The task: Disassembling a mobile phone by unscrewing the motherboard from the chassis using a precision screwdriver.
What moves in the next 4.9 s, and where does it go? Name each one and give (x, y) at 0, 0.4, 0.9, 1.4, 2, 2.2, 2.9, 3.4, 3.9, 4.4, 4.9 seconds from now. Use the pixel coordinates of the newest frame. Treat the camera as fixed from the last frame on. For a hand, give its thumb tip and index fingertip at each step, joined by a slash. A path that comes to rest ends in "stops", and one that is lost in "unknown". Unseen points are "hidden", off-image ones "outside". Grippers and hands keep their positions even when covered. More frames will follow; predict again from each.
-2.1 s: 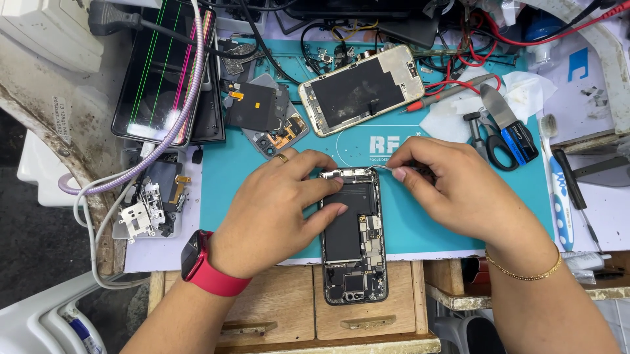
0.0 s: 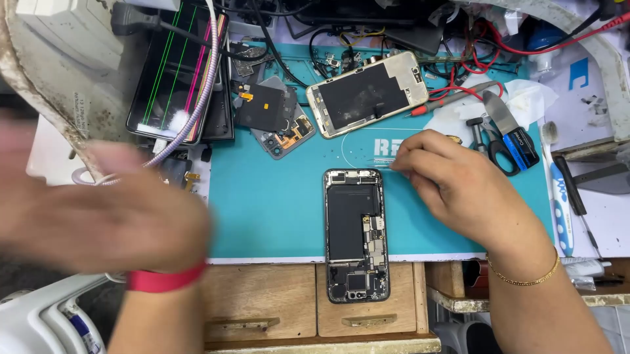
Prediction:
left hand: (173, 173)/(168, 153) (348, 201)/(343, 187) (348, 200)/(342, 189) (348, 200)/(342, 189) (348, 200)/(342, 189) (348, 200)/(341, 189) (345, 198)/(343, 186) (318, 180)/(332, 173) (317, 176)/(327, 175) (319, 181)/(331, 179) (321, 182)/(332, 177)

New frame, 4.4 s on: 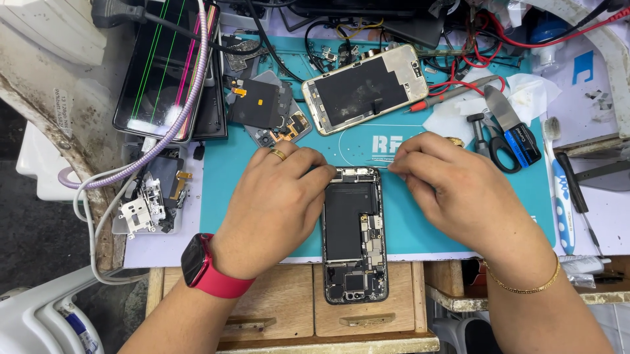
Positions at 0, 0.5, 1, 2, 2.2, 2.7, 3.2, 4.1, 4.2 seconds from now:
right hand: (412, 173)/(393, 170) (410, 171)/(394, 168) (414, 172)/(395, 167) (403, 171)/(393, 169) (406, 169)/(395, 167) (405, 171)/(394, 166) stops

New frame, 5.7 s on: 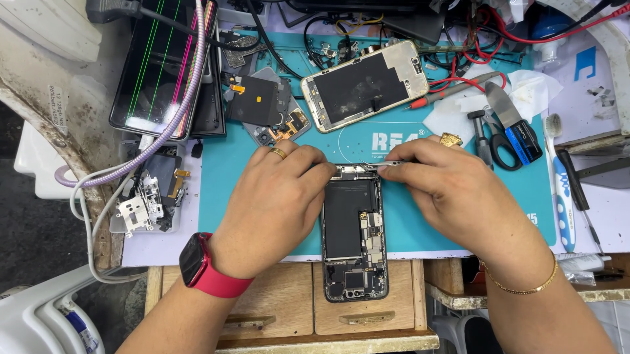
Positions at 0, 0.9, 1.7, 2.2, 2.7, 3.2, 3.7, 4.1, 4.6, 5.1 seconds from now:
left hand: (321, 178)/(328, 175) (319, 179)/(329, 174) (318, 179)/(329, 174) (319, 179)/(327, 175) (316, 176)/(315, 175) (317, 175)/(313, 175) (329, 184)/(334, 170) (347, 207)/(354, 181) stops
right hand: (405, 170)/(381, 173) (403, 172)/(391, 167) (401, 170)/(390, 164) (396, 169)/(387, 163) (396, 168)/(386, 166) (404, 164)/(395, 161) (402, 166)/(397, 160) (405, 169)/(398, 163) stops

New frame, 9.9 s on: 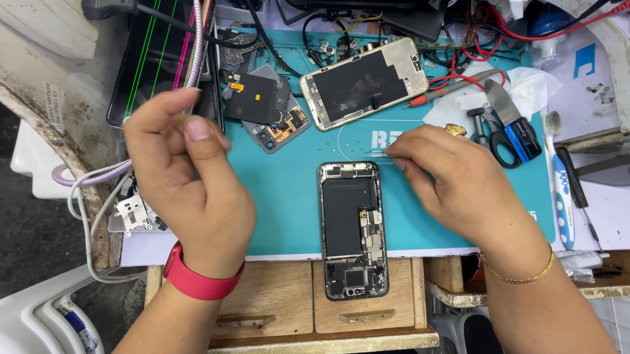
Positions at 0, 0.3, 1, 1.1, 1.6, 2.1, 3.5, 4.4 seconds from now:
left hand: (204, 124)/(205, 100) (332, 178)/(341, 162) (340, 197)/(347, 187) stops

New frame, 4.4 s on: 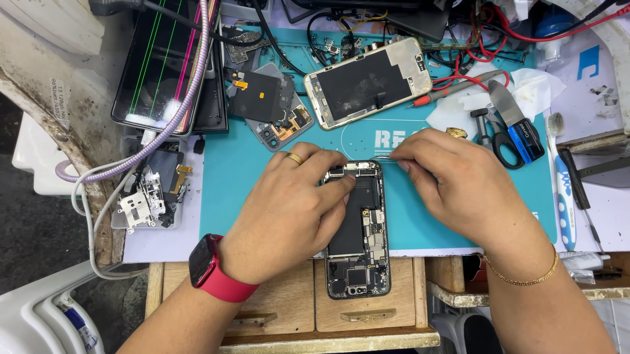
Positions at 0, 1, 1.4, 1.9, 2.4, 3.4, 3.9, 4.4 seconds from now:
curved metal tweezers: (396, 159) (374, 187) (393, 156) (385, 163) stops
left hand: (343, 195)/(350, 184) (364, 197)/(370, 173) (296, 143)/(311, 136) (336, 180)/(350, 170) (290, 146)/(305, 134) (329, 191)/(351, 178) stops
right hand: (409, 161)/(394, 157) (392, 190)/(383, 183) (414, 160)/(396, 153) (414, 165)/(389, 161) (412, 164)/(389, 160) stops

